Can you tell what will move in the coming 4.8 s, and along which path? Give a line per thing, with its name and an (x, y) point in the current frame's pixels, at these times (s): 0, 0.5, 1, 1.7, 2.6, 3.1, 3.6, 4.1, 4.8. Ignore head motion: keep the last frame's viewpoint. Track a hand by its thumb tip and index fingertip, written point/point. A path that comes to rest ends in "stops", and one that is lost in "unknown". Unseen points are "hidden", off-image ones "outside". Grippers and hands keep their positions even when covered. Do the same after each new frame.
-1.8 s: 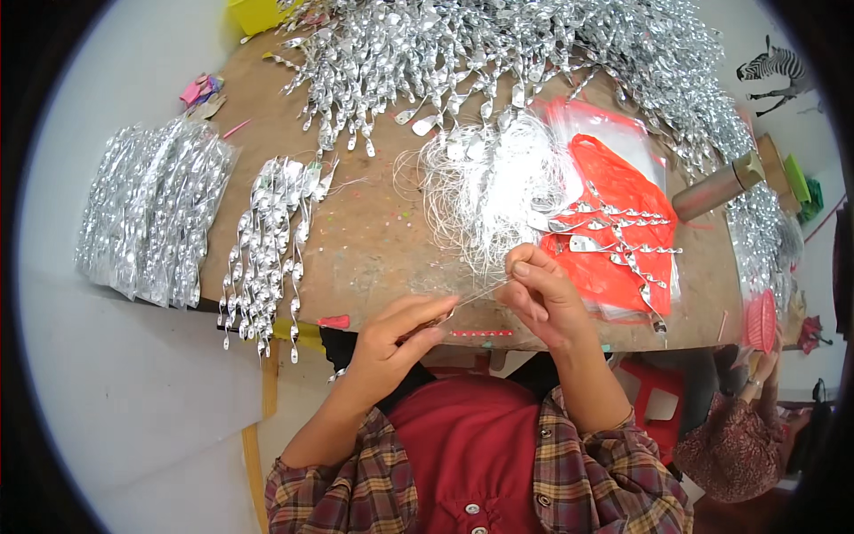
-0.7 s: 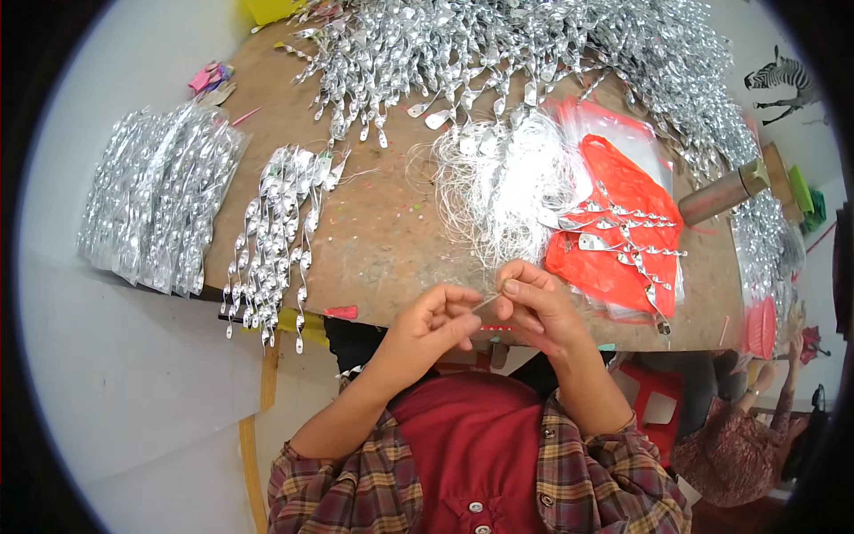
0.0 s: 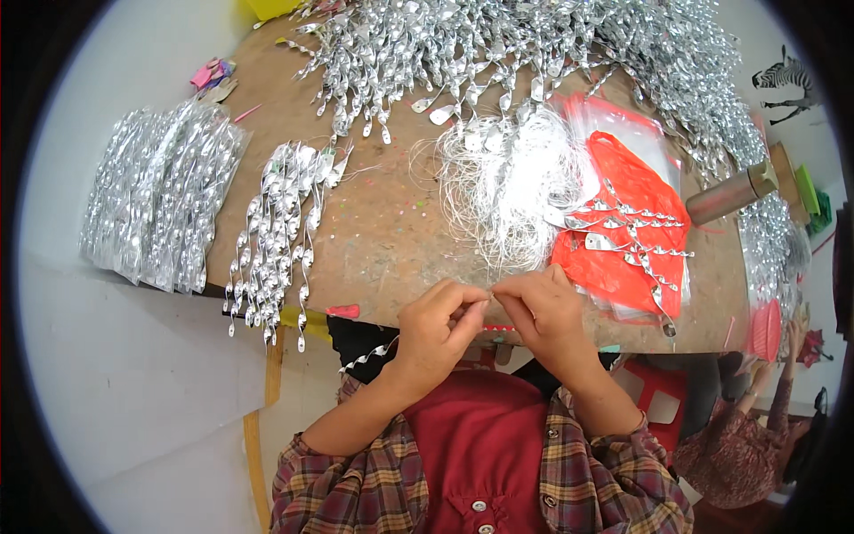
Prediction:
thin white string: (490, 291) (489, 295) (491, 298) (485, 308) (490, 304) (481, 299) (487, 303) stops
right hand: (502, 298)/(501, 290) (499, 296)/(498, 296) (506, 292)/(501, 287) (494, 314)/(493, 304) (498, 303)/(501, 302) (496, 305)/(495, 294) (499, 312)/(500, 301) (514, 297)/(512, 288) (501, 314)/(498, 303)

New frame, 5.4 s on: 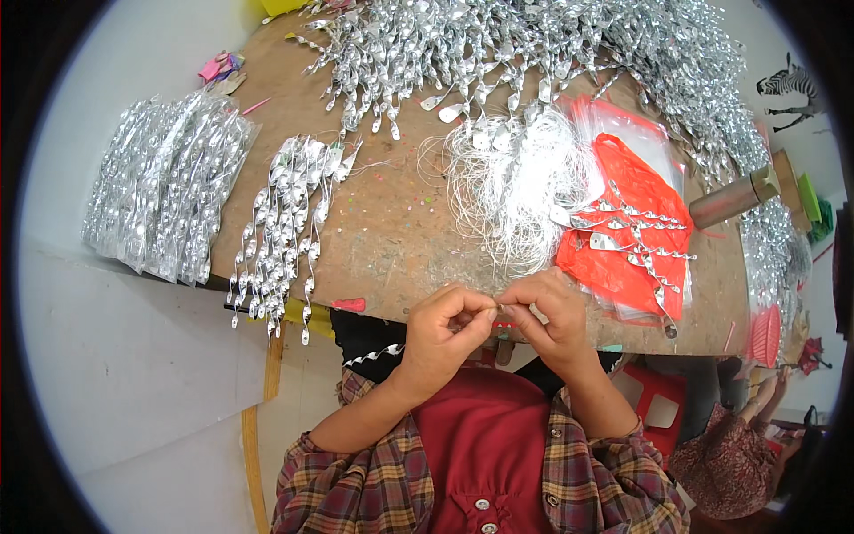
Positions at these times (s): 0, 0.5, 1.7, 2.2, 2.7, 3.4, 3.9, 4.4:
twisted silver metal spiral: (391, 350) (390, 352) (388, 352) (388, 350) (311, 291) (313, 225) stops
thin white string: (499, 307) (505, 297) (494, 300) (518, 285) (370, 196) hidden hidden hidden
left hand: (489, 316)/(488, 313) (485, 310)/(488, 303) (487, 305)/(490, 303) (495, 320)/(509, 305) (343, 263)/(339, 249) (352, 251)/(348, 228) (414, 281)/(420, 263) (409, 279)/(413, 262)
right hand: (509, 310)/(507, 299) (524, 292)/(523, 288) (503, 308)/(503, 294) (526, 273)/(527, 270) (577, 236)/(574, 220) (531, 163)/(528, 154) (517, 142)/(505, 140) (531, 162)/(524, 156)

